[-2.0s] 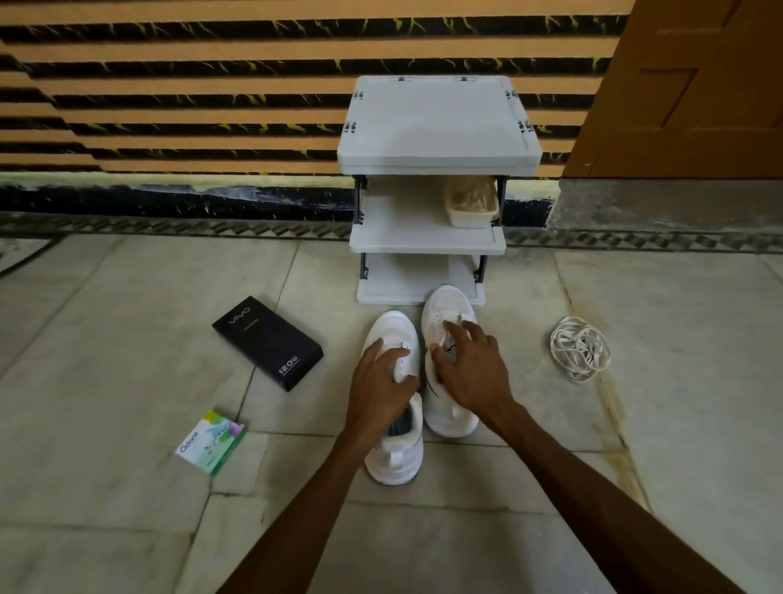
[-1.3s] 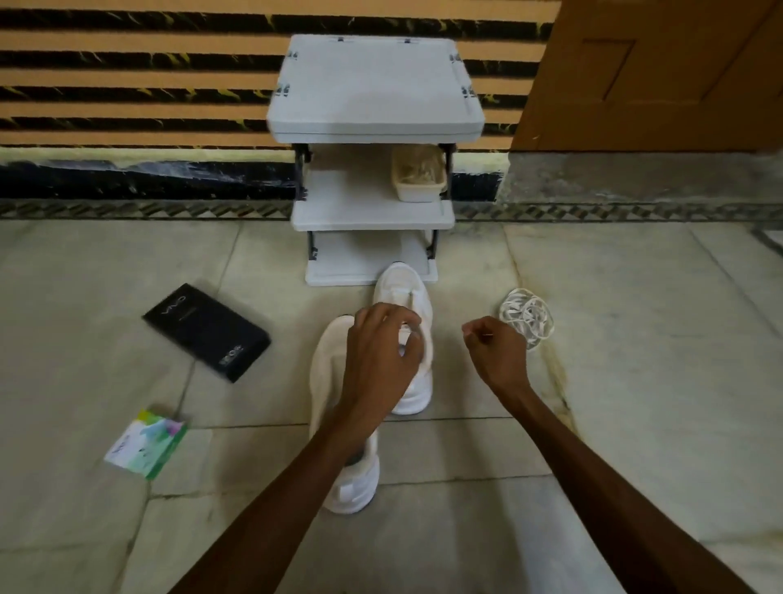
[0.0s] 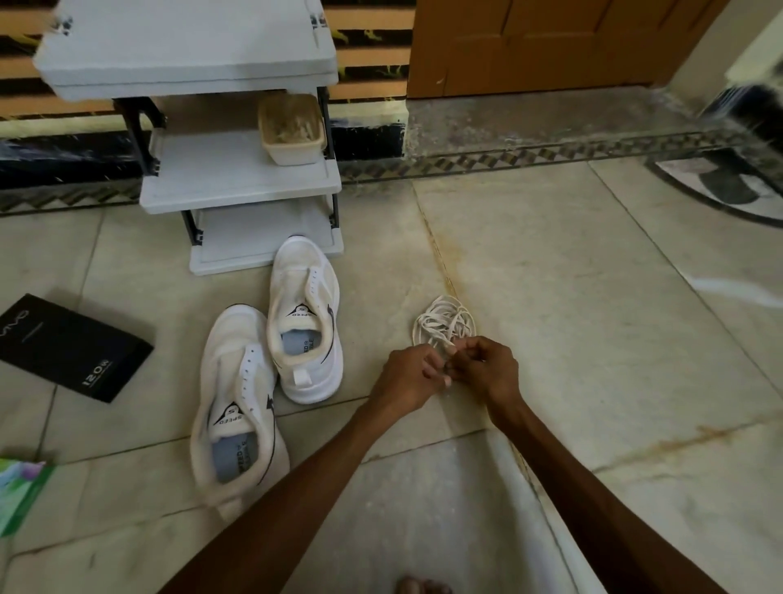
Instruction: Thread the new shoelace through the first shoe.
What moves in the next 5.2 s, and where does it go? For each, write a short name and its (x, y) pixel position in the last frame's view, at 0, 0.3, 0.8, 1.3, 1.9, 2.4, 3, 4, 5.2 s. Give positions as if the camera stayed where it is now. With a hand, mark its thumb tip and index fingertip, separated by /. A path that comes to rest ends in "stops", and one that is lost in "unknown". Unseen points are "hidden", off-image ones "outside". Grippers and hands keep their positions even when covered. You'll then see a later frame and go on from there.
white shoelace: (444, 331) (447, 338) (428, 340) (429, 299) (431, 302) (409, 275) (413, 300) (401, 296) (403, 300)
white shoelace: (443, 322) (445, 329) (443, 348) (440, 359) stops
left hand: (451, 385)/(443, 374) (449, 382)/(443, 380) (400, 343)/(416, 342) (273, 247)/(285, 248) (418, 298)/(428, 286) (335, 221)/(342, 218) (406, 293)/(417, 298) (397, 289)/(401, 294) (398, 292)/(407, 292)
right hand: (452, 349)/(453, 350) (473, 358)/(461, 352) (429, 342)/(433, 353) (522, 330)/(518, 332) (438, 297)/(433, 310) (463, 315)/(454, 324) (420, 295)/(414, 310) (413, 294)/(403, 305) (412, 290)/(407, 307)

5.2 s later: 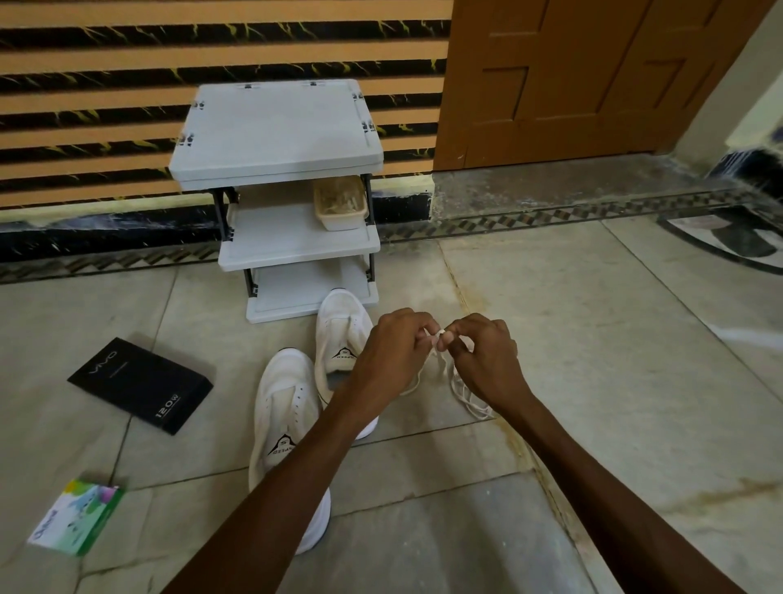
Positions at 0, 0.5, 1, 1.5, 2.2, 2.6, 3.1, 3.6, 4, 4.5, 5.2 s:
white shoelace: (437, 342) (427, 359) (434, 351) (425, 350) (411, 342) (406, 361) (388, 360) (368, 367) (358, 370) (332, 341) (368, 370)
left hand: (431, 335)/(439, 335) (415, 331)/(427, 328) (426, 336)/(429, 341) (405, 314)/(404, 314) (379, 303)/(390, 300) (408, 337)/(415, 329) (380, 338)/(383, 329) (343, 338)/(345, 332) (329, 330)/(328, 330) (287, 313)/(299, 314) (297, 331)/(305, 333)
right hand: (443, 333)/(439, 348) (452, 344)/(442, 360) (436, 346)/(451, 342) (460, 352)/(450, 359) (475, 368)/(468, 369) (438, 337)/(432, 333) (397, 336)/(392, 332) (354, 339)/(358, 314) (328, 334)/(339, 357) (332, 335)/(333, 362) (366, 335)/(366, 365)

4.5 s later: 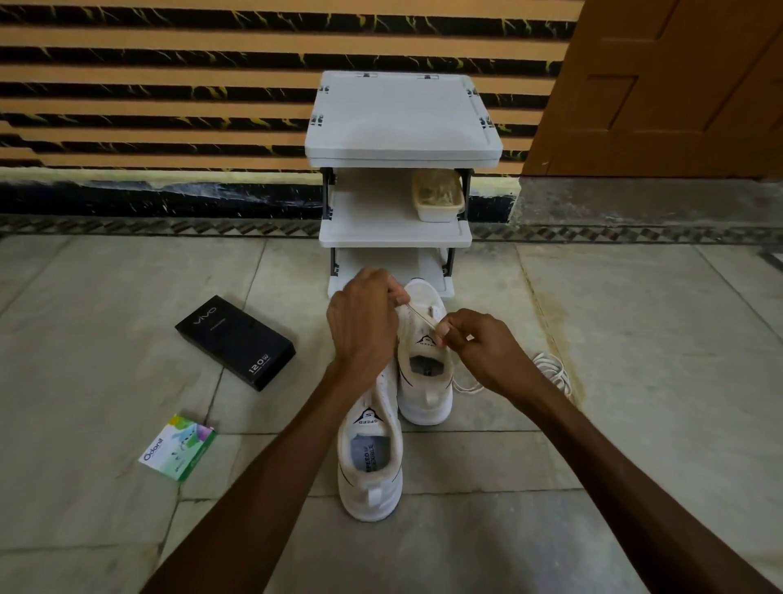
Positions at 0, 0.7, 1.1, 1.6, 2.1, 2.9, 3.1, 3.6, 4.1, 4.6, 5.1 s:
white shoelace: (434, 326) (469, 359) (459, 366) (452, 338) (413, 332) (448, 358) (436, 349) (422, 346) stops
left hand: (393, 293)/(405, 296) (398, 311)/(409, 314) (445, 348)/(447, 353) (415, 347)/(421, 344) (349, 336)/(337, 328) (446, 358)/(452, 352) (419, 334)/(434, 336) (400, 321)/(411, 326) (402, 320)/(413, 324) (396, 321)/(407, 326) (394, 323)/(410, 330)
right hand: (438, 319)/(434, 346) (474, 324)/(471, 354) (458, 337)/(459, 362) (464, 332)/(463, 358) (459, 324)/(461, 358) (460, 329)/(458, 362) (464, 331)/(463, 367) (458, 325)/(463, 339) (475, 322)/(465, 320) (481, 316)/(472, 314) (476, 306)/(473, 299)

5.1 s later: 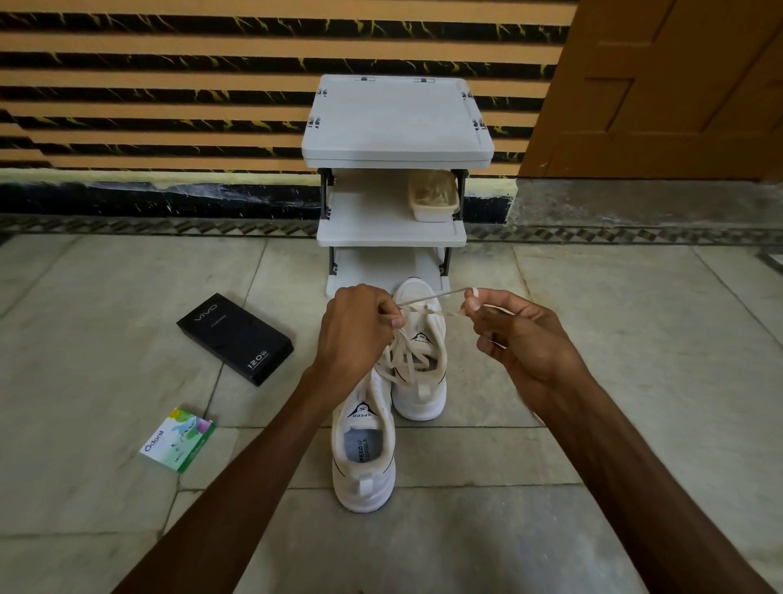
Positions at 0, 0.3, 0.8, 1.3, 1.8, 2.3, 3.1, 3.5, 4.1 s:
white shoelace: (407, 343) (406, 342) (412, 340) (424, 332) (424, 332) (405, 342) (415, 344) (414, 339) (443, 346)
left hand: (386, 319)/(401, 325) (389, 317)/(402, 325) (383, 316)/(407, 322) (393, 317)/(415, 318) (385, 315)/(408, 320) (376, 317)/(388, 323) (377, 321)/(402, 329) (377, 313)/(398, 323) (410, 330)/(421, 338)
right hand: (463, 301)/(461, 295) (467, 303)/(467, 287) (478, 319)/(494, 307) (471, 333)/(479, 334) (467, 329)/(483, 344) (460, 310)/(472, 344) (460, 338)/(450, 330) (466, 333)/(474, 346) (464, 364)/(476, 355)

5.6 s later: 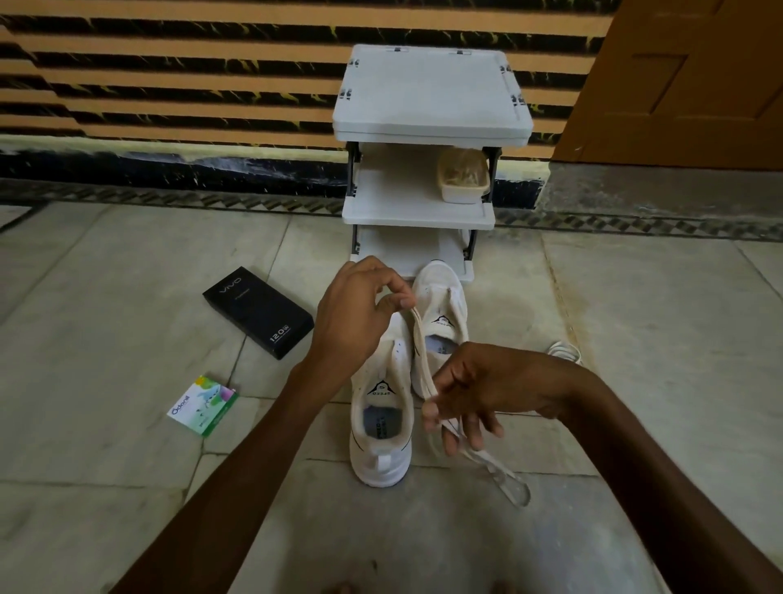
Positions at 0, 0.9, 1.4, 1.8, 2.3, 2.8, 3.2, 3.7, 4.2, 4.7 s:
white sneaker: (382, 394) (377, 392) (372, 390) (371, 390) (367, 402) (367, 404) stops
white shoelace: (434, 392) (439, 440) (430, 446) (433, 445) (431, 446) (439, 434) (462, 444) (335, 338) (459, 439) (456, 433)
left hand: (405, 295)/(409, 299) (384, 370)/(367, 357) (358, 368)/(362, 348) (351, 366)/(362, 345) (349, 386)/(359, 358) (355, 353)/(357, 358) (341, 357)/(351, 360) (283, 275)/(276, 263) (347, 351)/(348, 351) (332, 340)/(340, 340)
right hand: (422, 407)/(427, 425) (387, 341)/(385, 347) (373, 339)/(378, 351) (369, 344)/(380, 360) (371, 358)/(367, 366) (369, 359)/(363, 363) (386, 342)/(376, 360) (359, 373)/(370, 384) stops

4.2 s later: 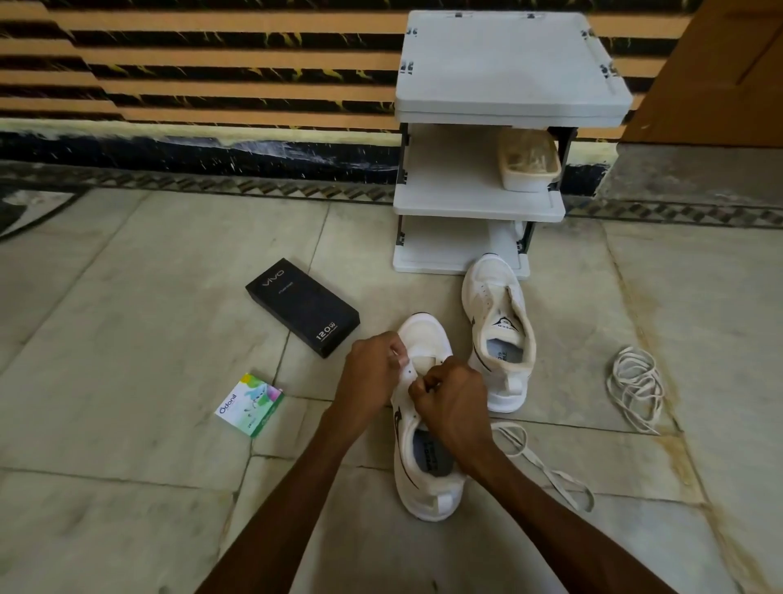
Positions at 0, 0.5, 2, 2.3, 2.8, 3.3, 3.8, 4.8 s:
white shoelace: (526, 456) (525, 451) (332, 213) (363, 325) (374, 356) (382, 286) (387, 375) (341, 366)
left hand: (400, 353)/(400, 353) (385, 341)/(395, 343) (338, 170)/(324, 154) (325, 250)/(342, 255) (467, 329)/(486, 330) (320, 190)/(333, 228) (406, 320)/(416, 324) (423, 372)/(427, 375)
right hand: (420, 380)/(427, 394) (421, 378)/(425, 395) (418, 378)/(421, 395) (426, 374)/(425, 372) (497, 292)/(492, 315) (541, 304)/(540, 312) (456, 333)/(451, 331) (454, 390)/(445, 373)

